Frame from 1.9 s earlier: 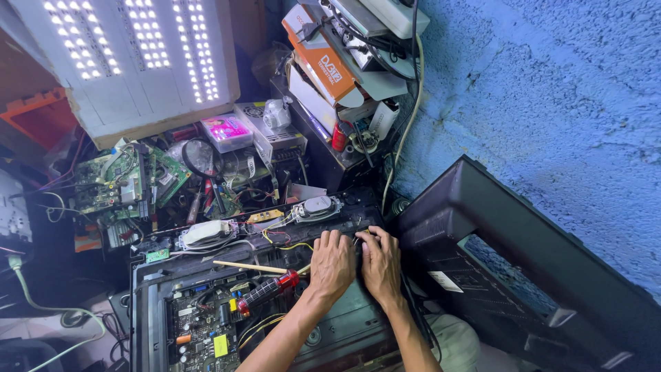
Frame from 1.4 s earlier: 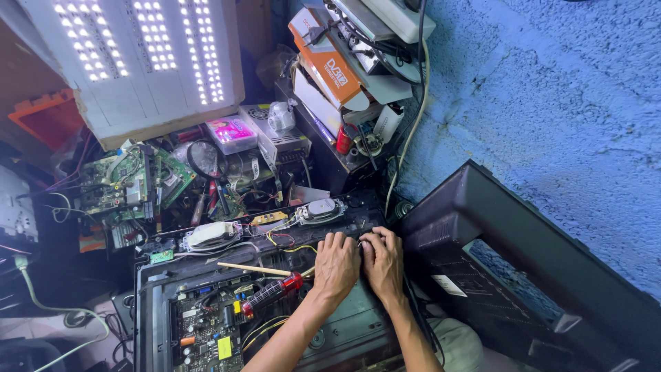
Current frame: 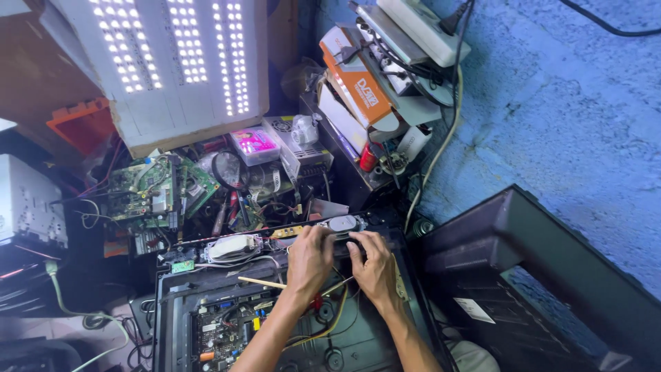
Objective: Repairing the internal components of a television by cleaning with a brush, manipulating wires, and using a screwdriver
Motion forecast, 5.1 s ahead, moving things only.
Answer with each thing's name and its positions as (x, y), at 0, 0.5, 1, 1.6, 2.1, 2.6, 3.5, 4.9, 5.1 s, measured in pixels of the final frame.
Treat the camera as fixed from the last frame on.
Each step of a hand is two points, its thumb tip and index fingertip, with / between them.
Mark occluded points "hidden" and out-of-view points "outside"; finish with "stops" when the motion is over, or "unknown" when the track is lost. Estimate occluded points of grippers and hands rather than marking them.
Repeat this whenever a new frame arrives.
crumpled white plastic bag: (304, 130) (304, 130) (304, 130) (304, 130) (304, 130) (302, 130) (287, 186) (251, 324) (259, 352)
left hand: (334, 239)/(330, 236) (311, 240)/(309, 237) (319, 322)/(302, 296) (301, 246)/(294, 238) (293, 164)/(286, 157) (304, 147)/(294, 133) (290, 210)/(282, 194) (265, 340)/(246, 315) outside/(257, 345)
right hand: (349, 242)/(347, 236) (326, 230)/(325, 225) (326, 288)/(324, 278) (325, 238)/(325, 235) (308, 163)/(315, 159) (307, 146)/(317, 140) (297, 202)/(304, 196) (297, 319)/(290, 296) (299, 314)/(292, 300)

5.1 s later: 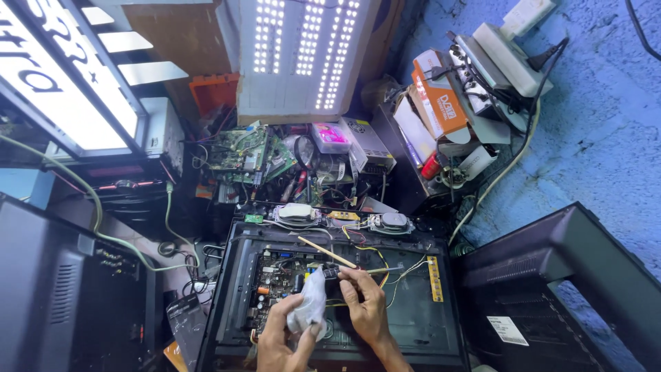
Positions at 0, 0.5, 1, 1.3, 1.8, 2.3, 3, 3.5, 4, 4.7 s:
screwdriver with red and black handle: (334, 273) (334, 273) (334, 273) (350, 263) (352, 271) stops
crumpled white plastic bag: (309, 302) (350, 258) (353, 251) hidden hidden hidden hidden hidden hidden hidden
left hand: (314, 331)/(302, 300) (326, 280)/(319, 261) (330, 285)/(323, 268) (321, 277)/(316, 256) (330, 285)/(324, 268) (330, 285)/(324, 267) (333, 286)/(325, 266) stops
right hand: (344, 284)/(339, 271) (355, 265)/(355, 241) (374, 248)/(359, 241) (304, 281)/(284, 265) (379, 265)/(376, 255) stops

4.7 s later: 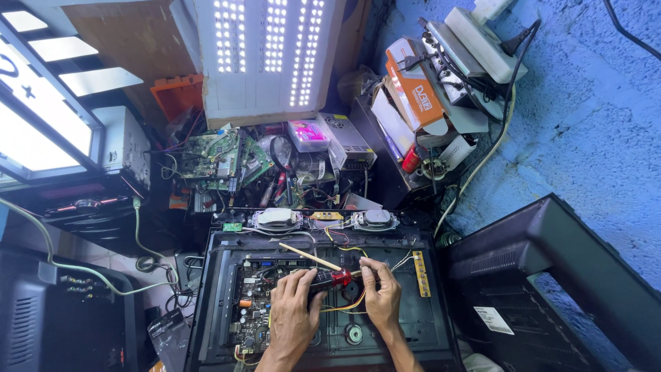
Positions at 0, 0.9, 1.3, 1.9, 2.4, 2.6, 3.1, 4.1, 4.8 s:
screwdriver with red and black handle: (341, 277) (337, 272) (328, 273) (371, 293) (378, 288) (376, 283) (403, 289) (397, 301) (386, 323)
thin wooden-handled brush: (315, 258) (315, 258) (315, 258) (315, 258) (315, 258) (315, 258) (315, 258) (327, 264) (320, 258)
left hand: (323, 296)/(315, 270) (329, 282)/(324, 260) (320, 286)/(315, 262) (362, 305)/(366, 277) (373, 305)/(367, 279) (376, 305)/(364, 280) (402, 332)/(400, 297) (323, 267)/(329, 258) (330, 263)/(337, 253)
right hand: (364, 270)/(362, 261) (388, 279)/(387, 266) (415, 281)/(421, 263) (397, 300)/(399, 278) (405, 291)/(414, 268) (408, 287)/(416, 268) (403, 282)/(410, 259) (407, 279)/(400, 262) (371, 281)/(372, 268)

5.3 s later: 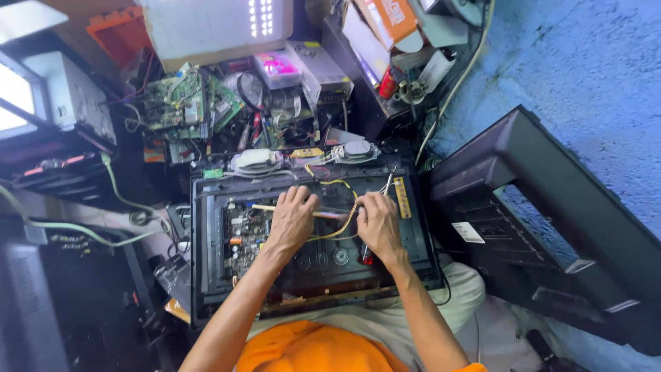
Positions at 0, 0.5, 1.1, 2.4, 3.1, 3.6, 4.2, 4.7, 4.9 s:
thin wooden-handled brush: (304, 213) (307, 211) (365, 227) (368, 218) stops
yellow and orange wires: (348, 219) (347, 218) (300, 242) (337, 218) (334, 216) (332, 211) (326, 214) stops
left hand: (320, 209)/(312, 204) (315, 204)/(302, 199) (389, 229)/(395, 213) (336, 234)/(324, 228) (327, 225)/(327, 223) (323, 220)/(327, 219) (316, 225)/(316, 223) stops
right hand: (361, 209)/(357, 203) (361, 210)/(354, 195) (392, 202)/(377, 192) (348, 210)/(345, 203) (345, 208)/(342, 203) (342, 205)/(337, 201) stops

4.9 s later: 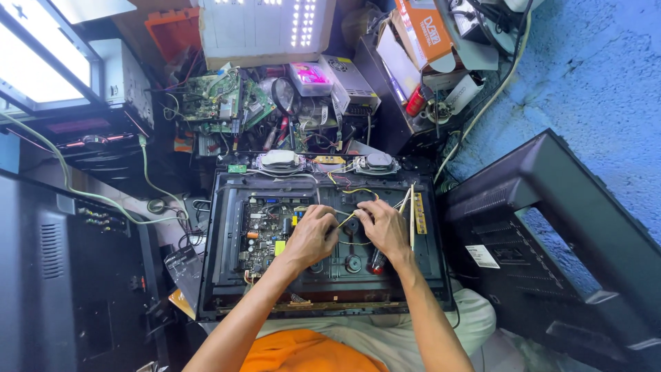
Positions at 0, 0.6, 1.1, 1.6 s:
right hand: (358, 210)/(356, 207) (358, 209)/(361, 202) (373, 206)/(376, 201) (375, 202)/(372, 197)

